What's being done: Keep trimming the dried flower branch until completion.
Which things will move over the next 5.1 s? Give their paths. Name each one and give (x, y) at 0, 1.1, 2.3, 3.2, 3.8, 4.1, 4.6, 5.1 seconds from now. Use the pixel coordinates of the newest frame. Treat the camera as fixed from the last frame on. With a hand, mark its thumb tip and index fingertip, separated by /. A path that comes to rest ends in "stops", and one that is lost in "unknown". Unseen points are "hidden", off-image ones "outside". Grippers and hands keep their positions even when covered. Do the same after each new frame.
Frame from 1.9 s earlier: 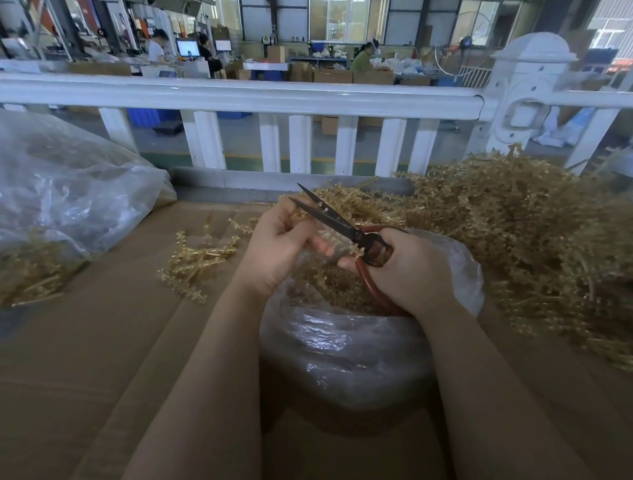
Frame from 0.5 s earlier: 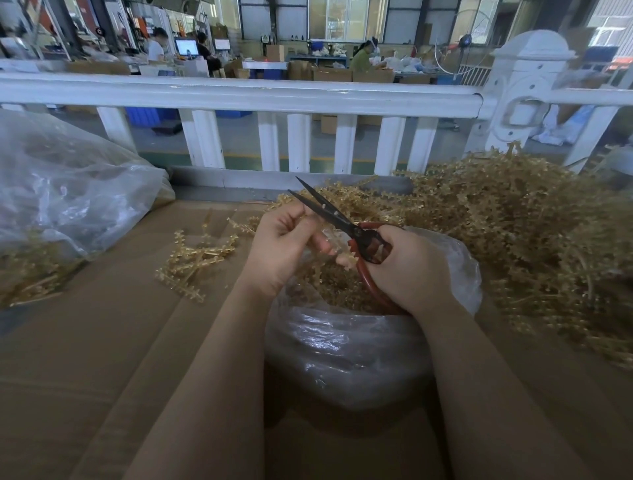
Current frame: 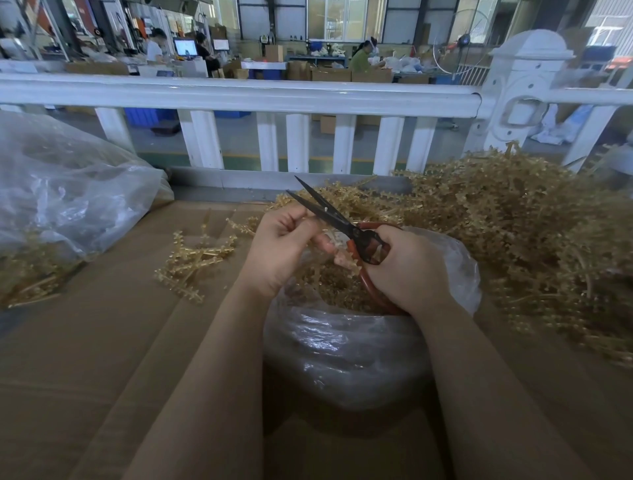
red-handled scissors: (356, 234) (416, 195) (365, 214) (356, 232) stops
golden dried flower branch: (327, 247) (354, 212) (294, 195) (312, 190) (317, 194) (319, 196) stops
left hand: (315, 222)/(325, 226) (337, 209)/(308, 196) (311, 205)/(311, 204) (321, 219)/(319, 217) (319, 219)/(316, 215) (320, 224)/(324, 219) (323, 225)/(323, 223) (318, 217)/(321, 220)
right hand: (351, 244)/(361, 253) (382, 214)/(379, 224) (344, 238)/(360, 235) (334, 251)/(354, 236) (335, 251)/(353, 233) (333, 252)/(355, 237) (330, 253)/(359, 252) (330, 255)/(367, 266)

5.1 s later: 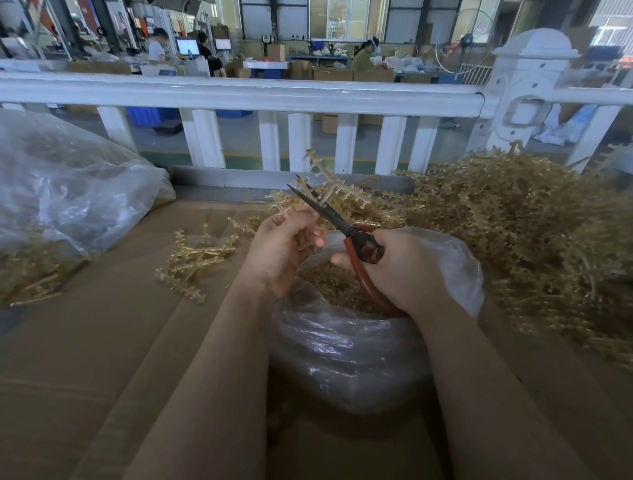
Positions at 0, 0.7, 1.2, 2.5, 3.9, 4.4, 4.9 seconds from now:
red-handled scissors: (353, 234) (358, 230) (370, 215) (358, 230) stops
golden dried flower branch: (318, 200) (289, 203) (330, 217) (317, 237) (324, 245) stops
left hand: (318, 217)/(321, 220) (298, 206)/(300, 210) (346, 234)/(345, 233) (319, 217)/(326, 220) (316, 215)/(324, 220) stops
right hand: (330, 256)/(367, 266) (336, 250)/(365, 263) (352, 236)/(359, 245) (338, 248)/(361, 241) (353, 238)/(367, 242) (348, 241)/(363, 244) (342, 244)/(366, 253)

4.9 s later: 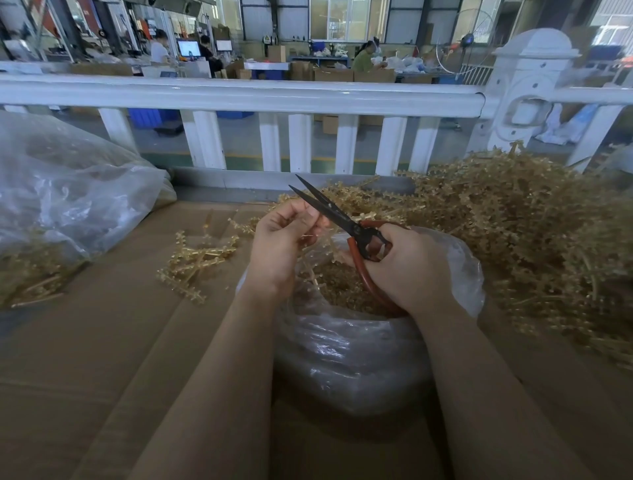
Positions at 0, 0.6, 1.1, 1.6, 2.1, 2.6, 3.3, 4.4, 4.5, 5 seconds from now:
red-handled scissors: (357, 232) (360, 217) (392, 199) (367, 213) (356, 232) (356, 233) (355, 232) (356, 233) (356, 232) (363, 216)
golden dried flower branch: (322, 242) (329, 228) (349, 222) (319, 207) (310, 203) (310, 205) (313, 205) (316, 204) (316, 204) (337, 220)
left hand: (315, 213)/(323, 218) (320, 210)/(322, 209) (360, 240)/(356, 247) (326, 217)/(328, 214) (313, 216)/(319, 204) (315, 214)/(317, 205) (319, 220)/(324, 213) (315, 220)/(318, 226) (316, 220)/(319, 226) (340, 235)/(343, 234)
right hand: (342, 245)/(365, 254) (340, 237)/(351, 252) (368, 220)/(376, 239) (346, 232)/(358, 239) (333, 251)/(355, 233) (332, 254)/(353, 236) (331, 252)/(358, 247) (333, 251)/(354, 239) (332, 252)/(353, 242) (348, 238)/(355, 248)

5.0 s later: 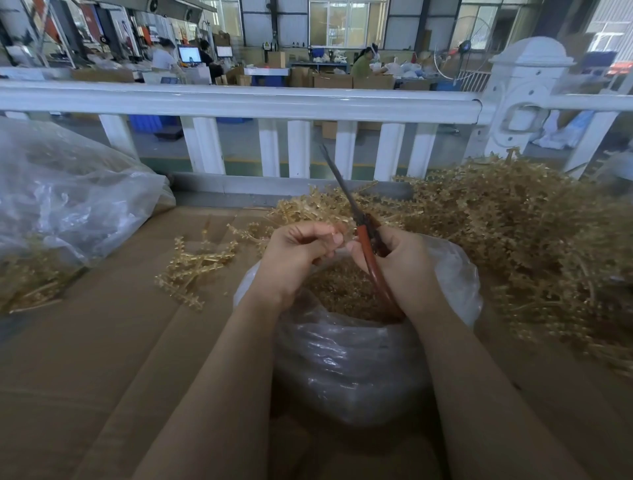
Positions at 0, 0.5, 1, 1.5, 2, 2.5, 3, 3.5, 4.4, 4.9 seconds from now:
red-handled scissors: (362, 222) (364, 222) (359, 230) (357, 234) (356, 234) (366, 218) (363, 221) (364, 220) (355, 236) (355, 237)
golden dried flower branch: (336, 226) (342, 225) (339, 207) (328, 207) (330, 207) (341, 216) (346, 217) (345, 219) (335, 215) (337, 215)
left hand: (339, 241)/(342, 240) (343, 231)/(339, 238) (315, 214)/(321, 225) (311, 219)/(320, 226) (312, 215)/(321, 224) (326, 225)/(331, 232) (332, 228)/(333, 225) (336, 228)/(335, 229) (313, 225)/(320, 230) (316, 222)/(323, 228)
right hand: (347, 243)/(354, 253) (350, 244)/(354, 249) (336, 248)/(362, 241) (335, 251)/(364, 249) (335, 250)/(368, 254) (346, 235)/(357, 243) (350, 241)/(356, 250) (348, 241)/(349, 241) (332, 257)/(364, 254) (332, 257)/(359, 249)

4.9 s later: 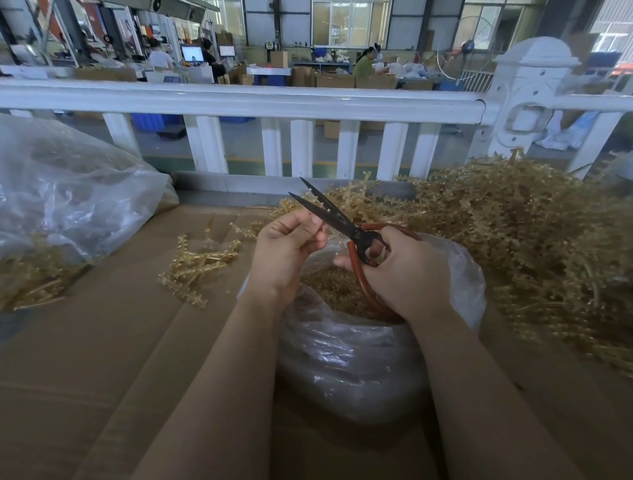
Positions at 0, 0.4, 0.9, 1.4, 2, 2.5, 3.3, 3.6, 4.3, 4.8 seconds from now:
red-handled scissors: (358, 236) (359, 235) (359, 235) (358, 235) (359, 237) (359, 235) (360, 233) (372, 220) (410, 205) (421, 200)
golden dried flower branch: (340, 214) (345, 214) (345, 213) (341, 213) (343, 213) (345, 211) (347, 210) (331, 217) (349, 224) (359, 222)
left hand: (320, 221)/(326, 226) (320, 222)/(325, 223) (324, 224)/(329, 225) (320, 222)/(326, 209) (322, 214)/(324, 211) (327, 217)/(331, 213) (329, 219)/(334, 214) (317, 214)/(319, 213) (330, 219)/(324, 226) (356, 252)/(357, 212)
right hand: (336, 255)/(362, 248) (335, 253)/(361, 245) (335, 253)/(361, 246) (336, 255)/(363, 250) (336, 255)/(355, 244) (336, 256)/(353, 243) (335, 255)/(368, 261) (348, 239)/(360, 250) (379, 226)/(377, 231) (383, 226)/(386, 226)

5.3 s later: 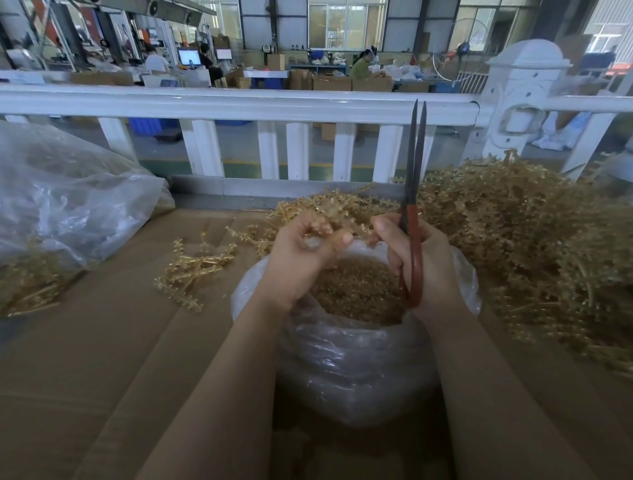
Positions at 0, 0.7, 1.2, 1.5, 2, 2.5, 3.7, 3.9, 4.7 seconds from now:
red-handled scissors: (410, 204) (393, 211) (387, 212) (390, 209) (365, 228) (353, 239) stops
golden dried flower branch: (351, 224) (336, 221) (341, 222) (341, 220) (303, 209) (299, 212) (298, 213) (298, 213) (301, 224)
left hand: (349, 238)/(330, 240) (330, 231)/(326, 233) (358, 253)/(355, 251) (358, 252)/(355, 244) (323, 219)/(325, 225) (317, 224)/(318, 226) (324, 225)/(327, 230) (325, 225)/(326, 231) (314, 219)/(317, 217)
right hand: (378, 219)/(373, 224) (369, 228)/(364, 231) (352, 243)/(358, 237) (357, 239)/(363, 235) (340, 249)/(359, 247) (332, 260)/(351, 244) (334, 255)/(357, 250) (333, 257)/(353, 245) (332, 258)/(350, 240)

